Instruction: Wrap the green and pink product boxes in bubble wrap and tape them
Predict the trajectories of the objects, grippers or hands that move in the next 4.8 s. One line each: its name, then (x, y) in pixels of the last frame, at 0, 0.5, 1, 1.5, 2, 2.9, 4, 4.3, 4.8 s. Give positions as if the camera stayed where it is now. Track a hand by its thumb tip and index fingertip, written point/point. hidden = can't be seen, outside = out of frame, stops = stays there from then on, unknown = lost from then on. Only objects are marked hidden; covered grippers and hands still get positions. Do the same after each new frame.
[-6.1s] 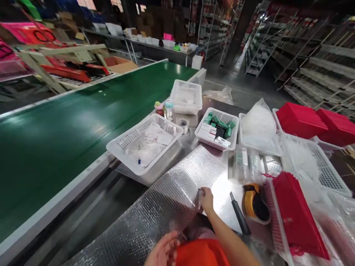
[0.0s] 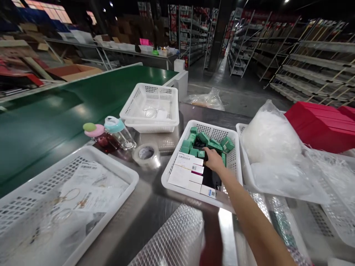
bubble wrap sheet: (169, 240) (169, 240) (169, 240) (169, 240) (169, 240) (169, 240) (169, 240) outside outside
pair of green product boxes: (199, 153) (198, 150) (211, 154) outside outside outside outside outside outside
right hand: (204, 161)/(201, 148) (198, 156)/(194, 150) (216, 156)/(220, 145) outside outside outside outside (207, 237)/(217, 221) outside

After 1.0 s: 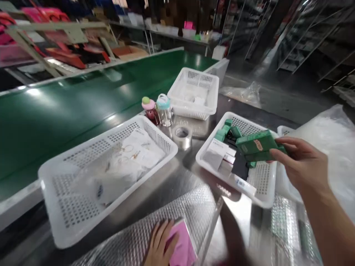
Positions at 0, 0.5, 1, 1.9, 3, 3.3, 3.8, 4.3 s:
bubble wrap sheet: (150, 236) (150, 236) (150, 236) (150, 236) (150, 236) outside outside outside
pink product box: hidden (156, 255) (155, 248) (153, 238) (155, 241) (155, 241) hidden hidden
pair of green product boxes: (258, 146) (178, 251) (171, 248) (172, 248) (173, 251) (172, 251) (168, 250) (175, 249)
right hand: (265, 148)/(271, 140) (184, 244)/(177, 232) (173, 235)/(166, 228) (182, 256)/(191, 233) (203, 254)/(213, 260) (225, 218)/(237, 210) outside outside

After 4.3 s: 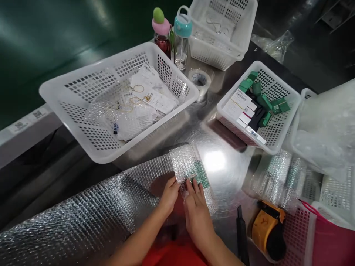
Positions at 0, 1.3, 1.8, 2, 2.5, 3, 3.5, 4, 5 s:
bubble wrap sheet: (128, 203) hidden hidden hidden (170, 189) (165, 198) (157, 198) (152, 207) (126, 218)
pair of green product boxes: (197, 176) hidden hidden hidden (221, 170) (224, 170) (222, 167) (222, 166) (204, 169)

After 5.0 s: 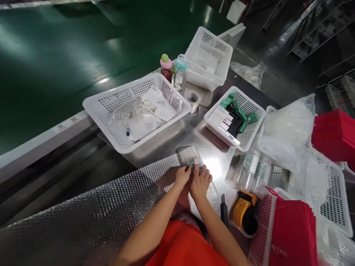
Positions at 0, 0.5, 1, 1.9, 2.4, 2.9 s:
bubble wrap sheet: (133, 199) (112, 206) (129, 197) (132, 199) (140, 195) (134, 195)
pair of green product boxes: (195, 163) (180, 170) (190, 168) (193, 173) stops
black utility knife: (224, 211) (224, 211) (224, 211) (224, 211) (225, 210) (174, 175)
left hand: (192, 166)/(192, 172) (173, 174)/(174, 176) unknown
right hand: (196, 173)/(197, 164) (178, 177)/(178, 170) (186, 176)/(200, 163) (188, 178)/(188, 167) (226, 215)/(229, 210) (177, 185)/(177, 178)

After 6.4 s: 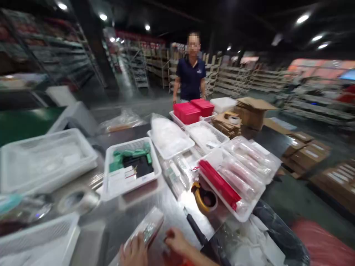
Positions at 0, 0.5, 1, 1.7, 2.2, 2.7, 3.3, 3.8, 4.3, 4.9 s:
bubble wrap sheet: (143, 235) (135, 246) (133, 250) (132, 254) (132, 248) (140, 240) (136, 243) (135, 241) (138, 238) (134, 242)
pair of green product boxes: (147, 233) (144, 235) (142, 240) (142, 241) (139, 241) (144, 237) hidden hidden (141, 238) (145, 234)
yellow tape dispenser: (204, 197) (204, 197) (204, 197) (204, 197) (203, 195) (200, 214) (134, 251) (138, 259) (151, 260) (185, 230)
left hand: (141, 248)/(147, 232) (133, 257)/(144, 232) (135, 259)/(144, 235) (135, 257)/(145, 236) (132, 255)/(141, 233) (137, 255)/(139, 238) (128, 260)/(136, 251) (125, 252)/(127, 237) (135, 259)/(134, 223) (144, 243)/(141, 217)

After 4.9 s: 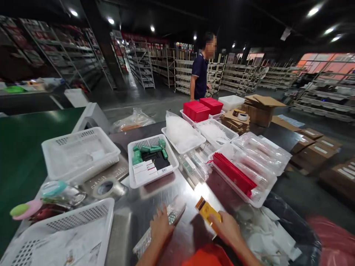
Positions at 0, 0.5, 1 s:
bubble wrap sheet: (161, 225) (177, 216) (190, 188)
pair of green product boxes: (169, 219) (174, 208) (186, 181)
yellow tape dispenser: (209, 213) (217, 188) (218, 181)
left hand: (169, 227)/(164, 205) (173, 205)/(172, 203) (175, 186)/(180, 185)
right hand: (211, 214)/(214, 221) (213, 197)/(213, 190) (187, 181)/(189, 169)

